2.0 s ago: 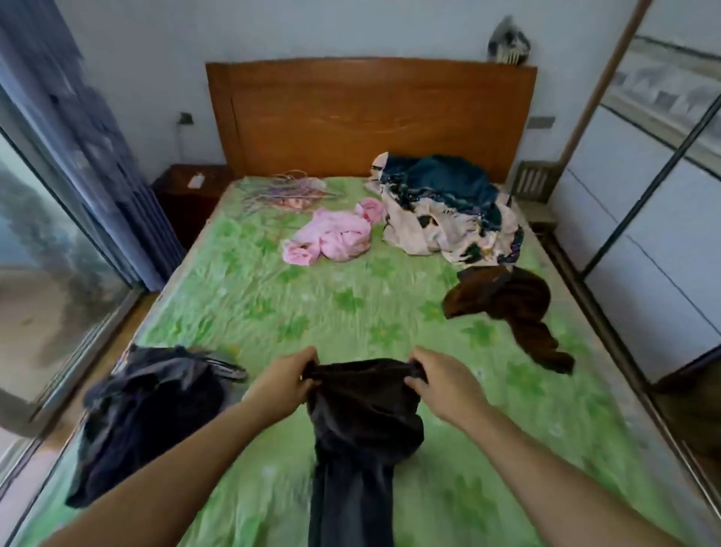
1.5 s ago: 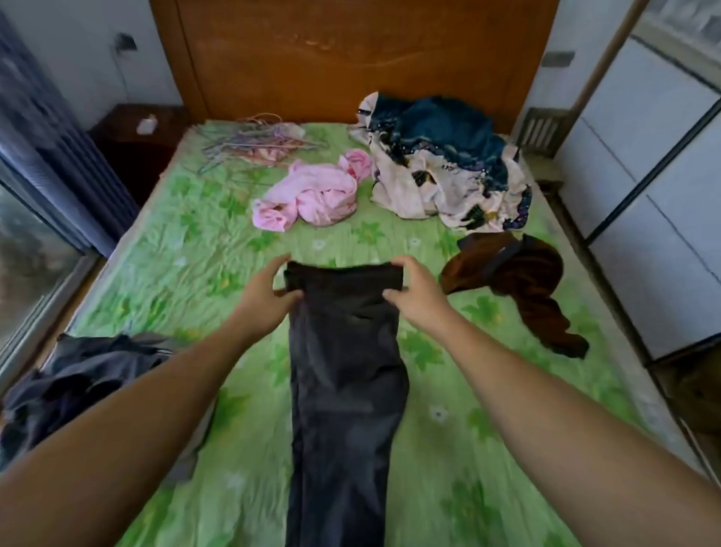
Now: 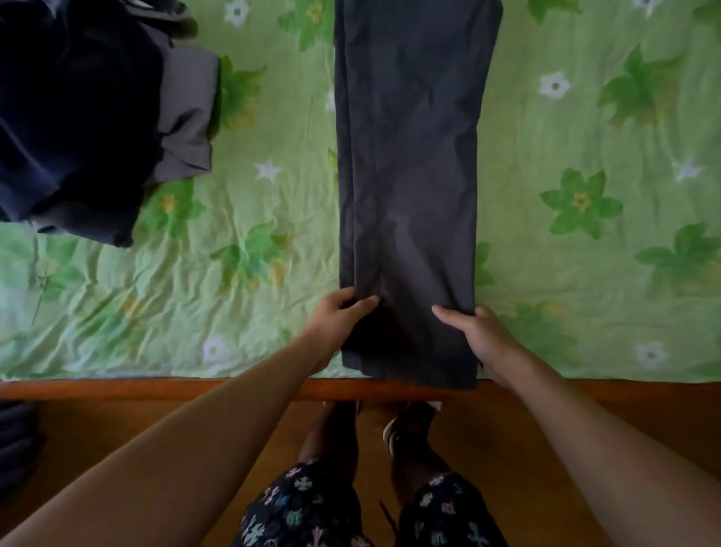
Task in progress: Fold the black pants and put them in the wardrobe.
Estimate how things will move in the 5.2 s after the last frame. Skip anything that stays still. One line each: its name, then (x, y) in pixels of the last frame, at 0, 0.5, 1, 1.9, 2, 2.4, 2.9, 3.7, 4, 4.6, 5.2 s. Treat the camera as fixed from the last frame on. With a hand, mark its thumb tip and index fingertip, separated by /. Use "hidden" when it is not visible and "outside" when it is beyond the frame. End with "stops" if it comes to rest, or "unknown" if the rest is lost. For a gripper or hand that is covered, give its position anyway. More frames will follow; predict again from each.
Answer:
black pants: (408, 169) (413, 200) (411, 198) (414, 71) (408, 71) (407, 80) (407, 162) (402, 146) stops
left hand: (376, 300)/(377, 303) (360, 336)/(365, 343) (361, 368)/(355, 377) (364, 117)/(376, 114) (359, 102)/(371, 126) (366, 211)/(368, 199) (376, 297)/(377, 294) (351, 140)/(351, 134) (353, 174)/(340, 155) (402, 122)/(391, 82) (409, 113)/(395, 71)
right hand: (430, 310)/(428, 309) (436, 349)/(434, 353) (431, 376)/(426, 368) (459, 105)/(446, 113) (450, 89)/(425, 117) (438, 209)/(441, 195) (439, 300)/(445, 297) (431, 148)/(434, 148) (429, 176)/(436, 172) (476, 109)/(475, 113) (466, 88)/(485, 83)

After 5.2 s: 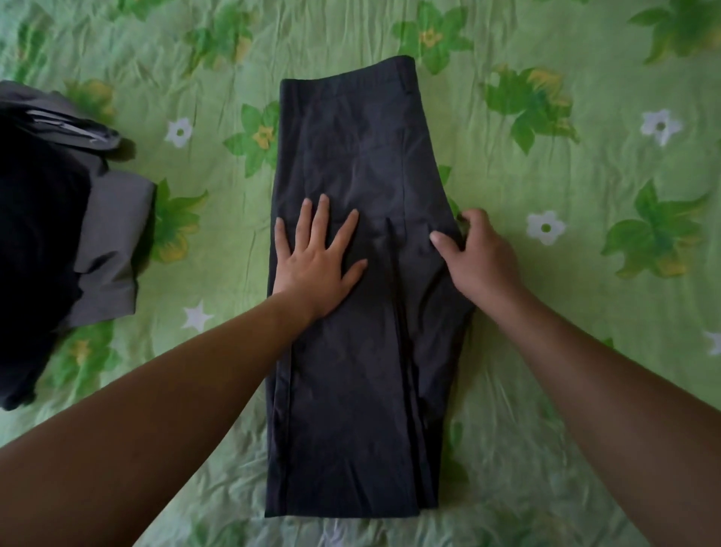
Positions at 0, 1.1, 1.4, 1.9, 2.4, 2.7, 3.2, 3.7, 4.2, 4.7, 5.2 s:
black pants: (363, 293) (355, 280) (360, 289) (356, 271) (360, 253) (360, 258) (352, 276) (344, 322) (359, 252) (358, 314) (361, 270)
left hand: (365, 257)/(350, 208) (310, 202)/(297, 174) (297, 284)/(284, 273) (288, 142)/(280, 145) (311, 353)/(298, 304) (295, 371)/(278, 319) (253, 417)/(274, 386) (229, 438)/(254, 426) (300, 318)/(306, 302) (293, 382)/(300, 367) (290, 254)/(252, 218)
right hand: (433, 232)/(458, 220) (375, 187)/(392, 168) (372, 272)/(381, 267) (382, 124)/(388, 130) (387, 339)/(397, 293) (412, 366)/(431, 316) (455, 424)/(413, 386) (444, 459)/(422, 442) (414, 313)/(412, 296) (422, 372)/(416, 354) (405, 227)/(438, 183)

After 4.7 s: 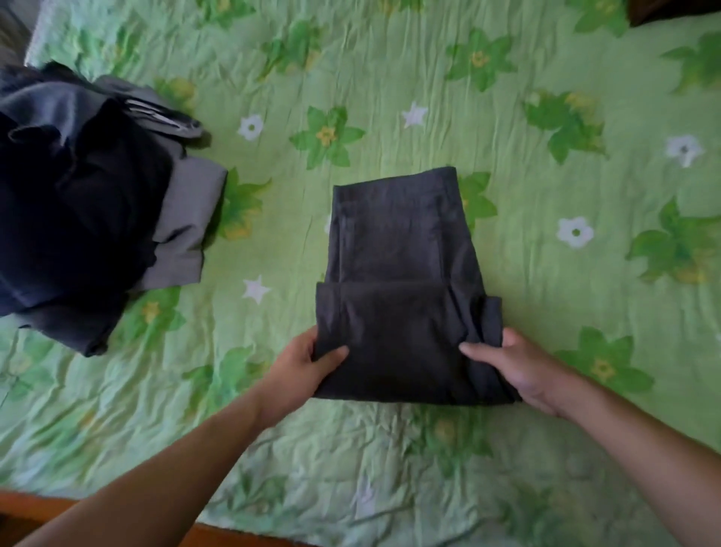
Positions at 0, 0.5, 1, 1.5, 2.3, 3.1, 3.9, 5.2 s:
black pants: (403, 295) (407, 258) (400, 261) (411, 274) (429, 286) (427, 283) outside hidden
left hand: (345, 349)/(350, 337) (346, 240)/(314, 206) (368, 254)/(354, 219) (353, 221)/(353, 210) (378, 359)/(375, 333) (374, 292)/(355, 255) (594, 508)/(667, 401) unknown
right hand: (458, 351)/(452, 336) (450, 223)/(482, 187) (407, 248)/(418, 210) (448, 216)/(452, 210) (443, 368)/(457, 344) (466, 287)/(489, 262) outside unknown

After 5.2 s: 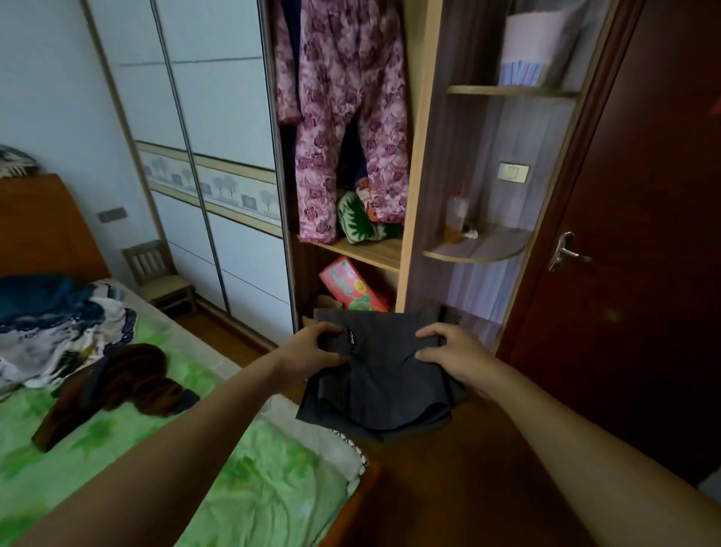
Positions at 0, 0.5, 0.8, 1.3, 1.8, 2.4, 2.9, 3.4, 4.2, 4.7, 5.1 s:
black pants: (383, 372) (372, 295) (359, 280) (313, 288) (250, 322) (213, 395) (230, 455) (223, 429) (221, 309) hidden hidden
left hand: (344, 361)/(342, 331) (345, 292)/(338, 274) (336, 285)/(325, 270) (291, 316)/(271, 305) (246, 356)/(218, 355) (239, 413)/(221, 415) (264, 462)/(243, 479) (234, 438)/(227, 452) (199, 244)/(191, 245) (215, 208)/(211, 208) (196, 193)/(197, 191)
right hand: (413, 353)/(413, 335) (388, 284)/(387, 272) (372, 271)/(366, 262) (311, 288)/(300, 284) (248, 323)/(232, 323) (215, 382)/(203, 397) (230, 426)/(220, 446) (221, 390)/(210, 399) (221, 225)/(219, 224) (229, 197)/(230, 197) (211, 183)/(214, 182)

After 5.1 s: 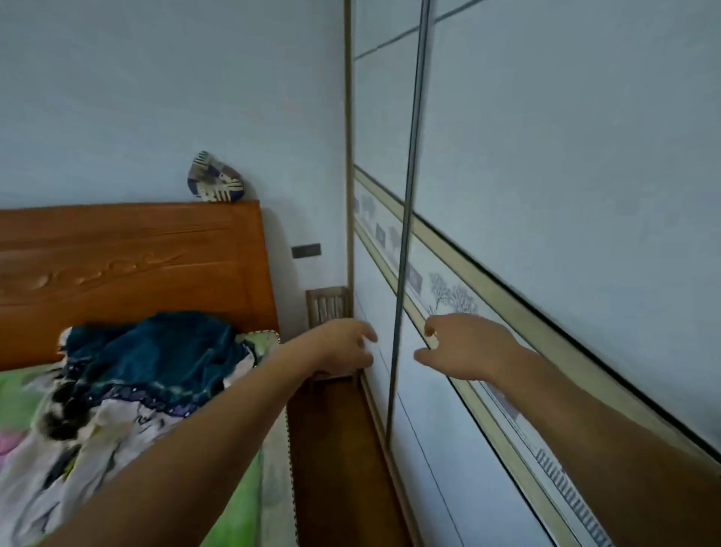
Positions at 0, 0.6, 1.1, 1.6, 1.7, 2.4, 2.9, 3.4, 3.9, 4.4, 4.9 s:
white sliding wardrobe door: (541, 237) (541, 237) (560, 200) (654, 221) (695, 236) outside hidden hidden hidden (654, 298) (654, 298)
left hand: (370, 357)/(376, 339) (462, 333)/(480, 317) (543, 370)/(571, 349) (637, 437)/(715, 428) (681, 473)/outside outside unknown
right hand: (414, 350)/(423, 333) (491, 345)/(518, 332) (606, 397)/(644, 382) outside outside unknown

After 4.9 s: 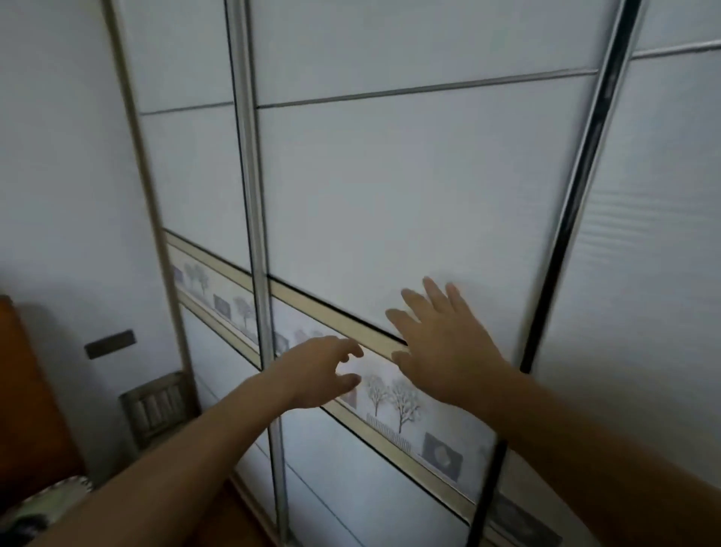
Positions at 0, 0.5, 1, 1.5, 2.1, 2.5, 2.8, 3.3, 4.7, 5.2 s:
white sliding wardrobe door: (400, 242) (386, 227) (341, 199) (319, 199) (285, 203) (276, 210) (269, 214) (263, 215) hidden hidden
left hand: (361, 373)/(362, 349) (353, 243)/(355, 215) (403, 203)/(392, 138) (355, 189)/(347, 141) (354, 170)/(344, 119) (321, 170)/(309, 121) (307, 168)/(294, 122) (291, 173)/(278, 129) (435, 363)/(453, 366) outside
right hand: (393, 348)/(390, 305) (394, 325)/(379, 268) (358, 282)/(358, 260) (404, 248)/(427, 222) (336, 235)/(360, 218) (309, 233)/(327, 213) (299, 237)/(314, 208) (282, 241)/(294, 221) (446, 411)/(459, 447) unknown

